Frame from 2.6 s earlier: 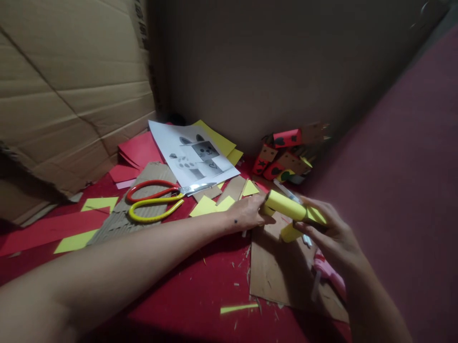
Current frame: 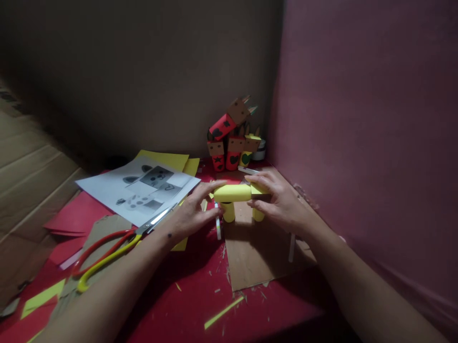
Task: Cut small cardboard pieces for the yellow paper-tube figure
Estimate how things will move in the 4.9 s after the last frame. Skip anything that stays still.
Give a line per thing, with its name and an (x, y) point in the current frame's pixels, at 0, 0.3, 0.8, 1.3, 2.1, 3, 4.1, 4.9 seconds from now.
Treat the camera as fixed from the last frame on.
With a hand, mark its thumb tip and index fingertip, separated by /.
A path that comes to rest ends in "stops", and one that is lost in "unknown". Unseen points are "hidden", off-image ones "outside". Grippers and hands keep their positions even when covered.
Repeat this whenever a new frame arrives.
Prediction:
left hand: (223, 209)/(227, 183) (220, 194)/(228, 185) (222, 193)/(228, 183) (226, 205)/(229, 181) (228, 209)/(235, 187) (202, 200)/(205, 184) (218, 211)/(221, 215) (223, 211)/(221, 214)
right hand: (250, 199)/(242, 179) (248, 197)/(241, 176) (212, 279)/(209, 276) (170, 337)/(186, 320) (170, 314)/(174, 312) (176, 312)/(177, 311) (174, 311)/(182, 313) (174, 313)/(184, 313)

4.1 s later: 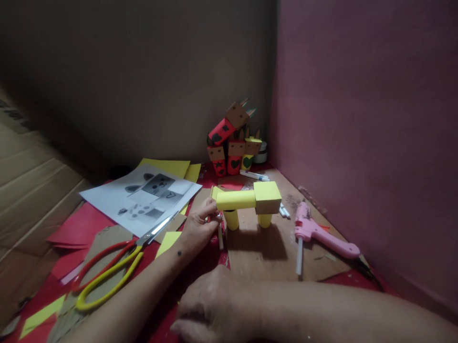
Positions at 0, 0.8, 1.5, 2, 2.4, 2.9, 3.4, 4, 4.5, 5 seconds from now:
left hand: (220, 219)/(222, 223) (225, 218)/(223, 222) (224, 220)/(223, 221) (227, 219)/(234, 214) unknown
right hand: (174, 333)/(183, 333) (174, 334)/(186, 333) (175, 332)/(184, 333) (175, 333)/(184, 334) (176, 332)/(185, 331) (176, 334)/(187, 336) (175, 334)/(181, 333) (175, 332)/(182, 331) (177, 332)/(180, 329) (172, 342)/(197, 335)

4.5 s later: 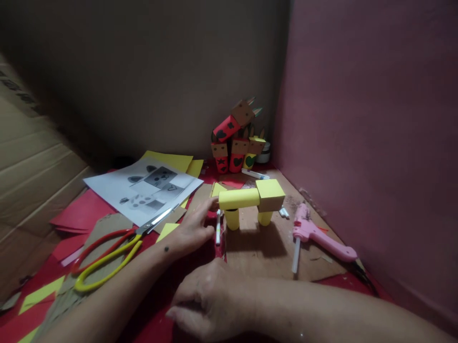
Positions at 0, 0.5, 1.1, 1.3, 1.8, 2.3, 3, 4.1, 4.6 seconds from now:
left hand: (214, 227)/(228, 203) (213, 214)/(214, 217) (214, 213)/(202, 221) (214, 214)/(203, 220) (190, 207)/(193, 209) (194, 193)/(191, 202) (136, 214)/(144, 214) (172, 210)/(173, 209) (113, 205)/(111, 201)
right hand: (171, 319)/(173, 317) (166, 328)/(190, 324) (162, 319)/(189, 309) (156, 324)/(190, 307) (184, 290)/(175, 295) (191, 286)/(174, 288) (190, 285)/(179, 284) unknown

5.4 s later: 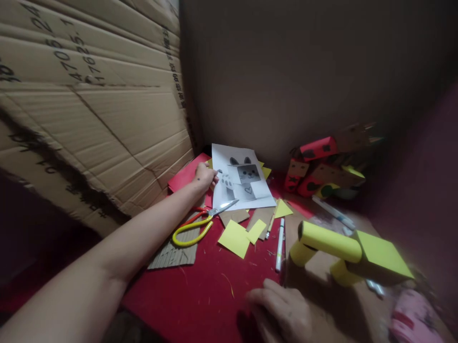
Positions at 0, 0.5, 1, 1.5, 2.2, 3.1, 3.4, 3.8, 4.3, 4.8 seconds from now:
white printed template sheet: (240, 178) (228, 158) (228, 164) stops
rectangular brown cardboard strip: (261, 220) (261, 220) (269, 207) (259, 175) (265, 227) (261, 239) (260, 240) (261, 240) (262, 243) (258, 295)
left hand: (218, 167)/(216, 167) (241, 173)/(240, 170) (270, 190)/(267, 189) (256, 171)/(251, 173) (259, 204)/(259, 215) (267, 239)/(265, 243) (269, 242)/(266, 247) (268, 241)/(267, 248) (268, 242)/(266, 247) (261, 310)/(261, 301)
right hand: (254, 304)/(248, 305) (254, 307)/(248, 302) (257, 307)/(250, 306) (257, 306)/(249, 308) (266, 272)/(261, 281) (268, 273)/(262, 278) (269, 268)/(263, 271) (261, 277)/(259, 274) (260, 280)/(260, 283) (252, 310)/(256, 314)

